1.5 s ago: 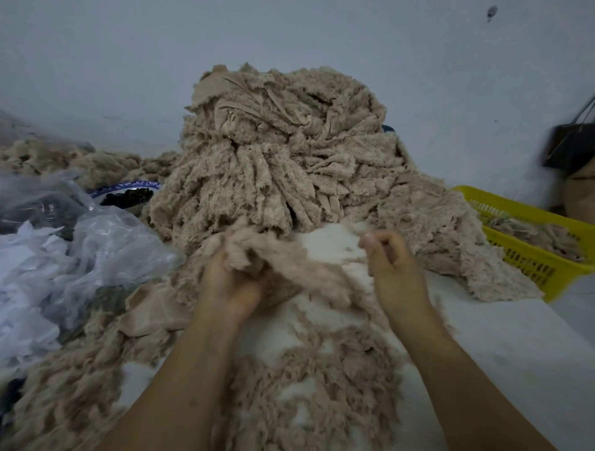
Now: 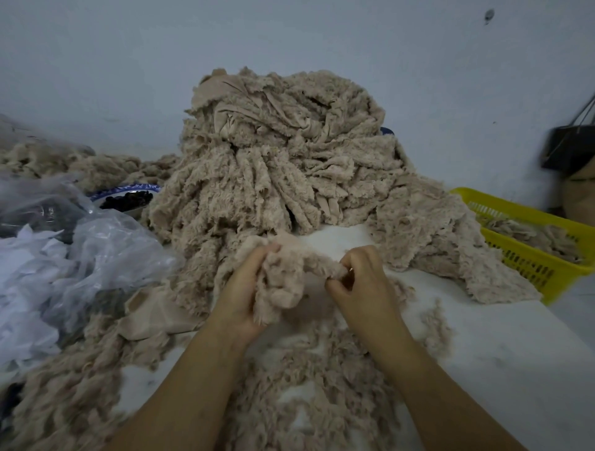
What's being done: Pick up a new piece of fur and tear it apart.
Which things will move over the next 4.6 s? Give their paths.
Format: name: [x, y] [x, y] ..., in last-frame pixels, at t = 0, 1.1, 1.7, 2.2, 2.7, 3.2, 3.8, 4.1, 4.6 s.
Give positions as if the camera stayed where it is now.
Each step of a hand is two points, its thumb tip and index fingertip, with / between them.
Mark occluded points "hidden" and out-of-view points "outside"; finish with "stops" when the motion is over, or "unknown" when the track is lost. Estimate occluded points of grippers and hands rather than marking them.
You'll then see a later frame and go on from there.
beige fur piece: [284, 272] [255, 268] [293, 279] [293, 278] [462, 234] [482, 271] stops
large beige fur sheet: [446, 240] [446, 240] [446, 240] [446, 240] [446, 240] [446, 240] [446, 240] [446, 240] [497, 229]
left hand: [284, 246]/[299, 259] [241, 241]/[261, 249] [334, 290]/[330, 302] [302, 300]/[293, 281] [354, 332]/[361, 291] [356, 323]/[318, 338] [364, 291]/[362, 279] [379, 268]/[375, 237] [389, 261]/[383, 235]
right hand: [331, 278]/[343, 277] [371, 235]/[338, 267] [319, 272]/[309, 286] [309, 276]/[323, 281] [415, 248]/[388, 249] [379, 267]/[371, 263] [377, 256]/[366, 258] [382, 241]/[372, 242] [424, 217]/[426, 212]

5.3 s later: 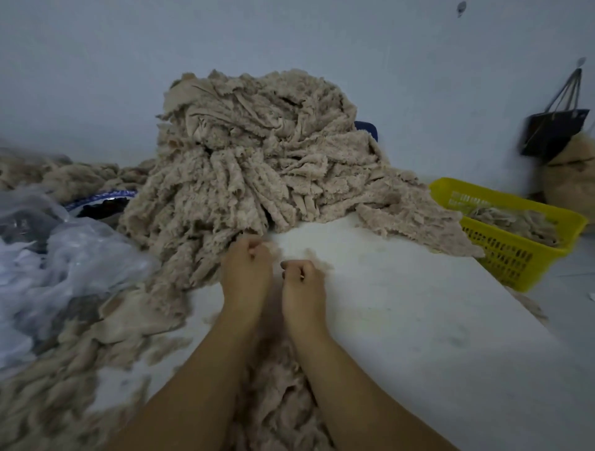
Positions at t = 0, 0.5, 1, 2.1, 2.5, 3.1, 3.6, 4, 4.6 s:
beige fur piece: hidden [242, 252] [286, 268] [298, 264] [287, 271] [304, 286] [297, 298] [247, 288] [284, 283]
left hand: [256, 246]/[262, 238] [253, 264]/[248, 250] [263, 258]/[270, 247] [274, 250]/[287, 253] [249, 239]/[275, 249] [295, 255]/[299, 245] [289, 252]/[305, 260] [234, 239]/[258, 249] [248, 251]/[252, 236]
right hand: [293, 265]/[282, 263] [295, 263]/[285, 268] [301, 274]/[304, 281] [337, 241]/[323, 235] [339, 254]/[327, 250] [324, 247]/[312, 245] [318, 236]/[343, 272] [356, 231]/[360, 271] [308, 255]/[302, 269]

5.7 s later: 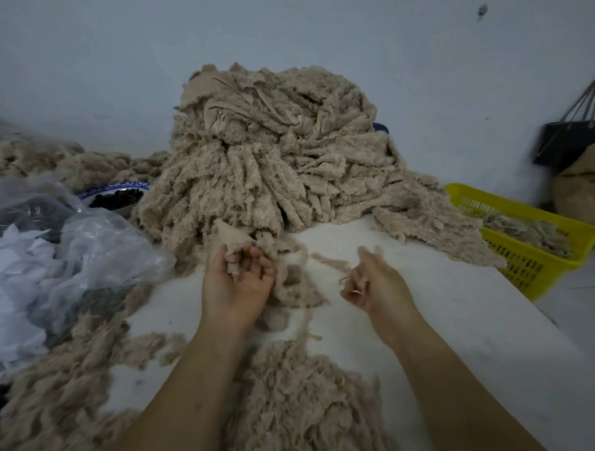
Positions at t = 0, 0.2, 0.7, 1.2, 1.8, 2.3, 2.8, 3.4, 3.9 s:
beige fur piece: [258, 256] [269, 252] [301, 264] [321, 288] [302, 277] [308, 268] [282, 261] stops
left hand: [230, 245]/[232, 261] [255, 240]/[246, 266] [277, 246]/[278, 246] [315, 253]/[321, 261] [293, 248]/[315, 257] [266, 242]/[279, 237] [257, 245]/[269, 238] [310, 284]/[308, 273] [274, 261]/[267, 242]
right hand: [358, 246]/[357, 257] [309, 269]/[317, 249] [345, 248]/[348, 259] [337, 245]/[339, 256] [297, 269]/[309, 269] [363, 235]/[366, 265] [404, 252]/[400, 268] [293, 267]/[297, 258] [282, 294]/[290, 259]

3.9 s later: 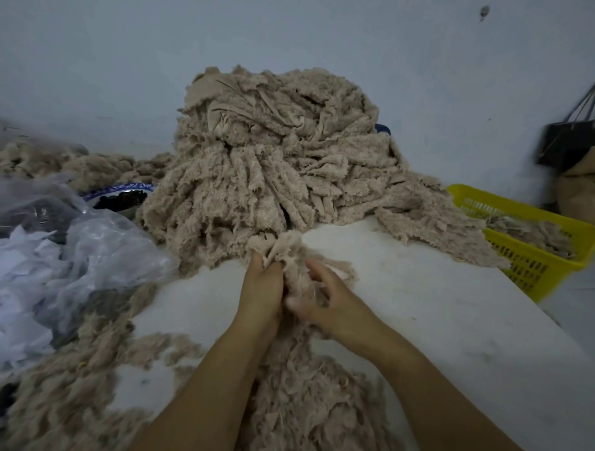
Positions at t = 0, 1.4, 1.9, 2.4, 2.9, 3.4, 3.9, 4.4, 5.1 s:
beige fur piece: [288, 265] [312, 269] [459, 235] stops
beige fur piece: hidden hidden hidden [269, 242] [294, 268] [309, 283] [319, 280] [325, 276] [329, 276]
left hand: [278, 263]/[270, 243] [301, 237]/[330, 267] [343, 285]/[337, 322] [264, 240]/[261, 241] [354, 292]/[349, 309] [287, 245]/[299, 250] [263, 242]/[279, 238] [335, 271]/[340, 284] [340, 271]/[339, 287]
right hand: [286, 296]/[294, 260] [319, 275]/[324, 281] [342, 269]/[335, 259] [314, 278]/[309, 310] [348, 256]/[332, 261] [335, 255]/[320, 259] [363, 261]/[382, 279] [353, 260]/[348, 273] [373, 255]/[366, 256]

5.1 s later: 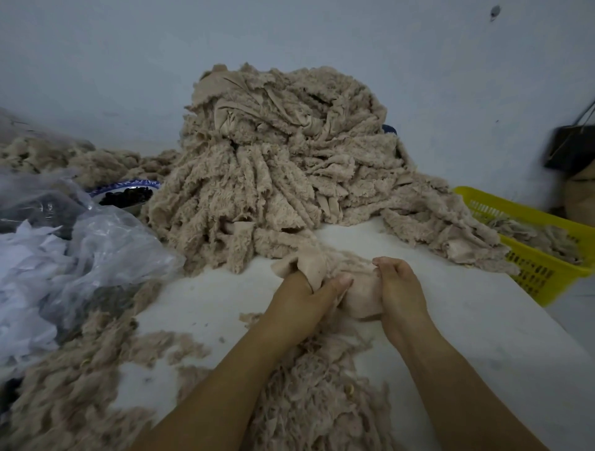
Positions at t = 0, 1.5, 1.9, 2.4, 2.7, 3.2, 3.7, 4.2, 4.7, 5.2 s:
beige fur piece: [335, 277] [280, 265] [348, 288] [312, 266] [238, 262] [364, 257] [440, 228] stops
beige fur piece: hidden hidden hidden hidden hidden hidden [280, 229] [344, 260] [353, 255] [310, 282]
left hand: [346, 273]/[344, 288] [261, 238]/[276, 234] [329, 259]/[322, 260] [278, 241]/[273, 251] [230, 243]/[230, 258] [295, 236]/[313, 247] [284, 245]/[281, 253] [323, 281]/[317, 285] [282, 250]/[275, 253] [308, 244]/[325, 246]
right hand: [379, 257]/[372, 258] [309, 286]/[315, 258] [346, 265]/[345, 277] [356, 245]/[357, 268] [395, 238]/[394, 263] [347, 254]/[338, 263] [362, 255]/[340, 267] [381, 257]/[373, 249] [379, 250]/[368, 245] [315, 307]/[311, 305]

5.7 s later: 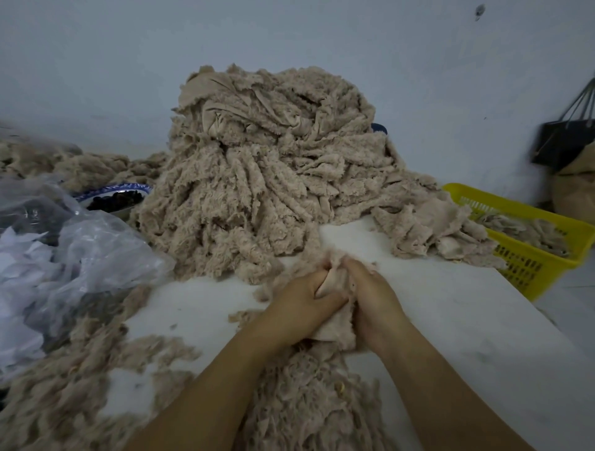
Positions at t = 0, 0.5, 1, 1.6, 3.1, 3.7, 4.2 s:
beige fur piece: [330, 298] [298, 282] [313, 296] [310, 307] [324, 286] [298, 293] [467, 223]
left hand: [348, 287]/[350, 291] [285, 251]/[296, 258] [319, 259]/[324, 271] [318, 247]/[326, 278] [339, 266]/[315, 280] [298, 241]/[307, 256] [327, 294]/[315, 290]
right hand: [340, 258]/[320, 271] [347, 255]/[337, 250] [339, 253]/[327, 249] [313, 258]/[319, 283] [351, 239]/[336, 261] [286, 283]/[291, 279] [384, 245]/[363, 254]

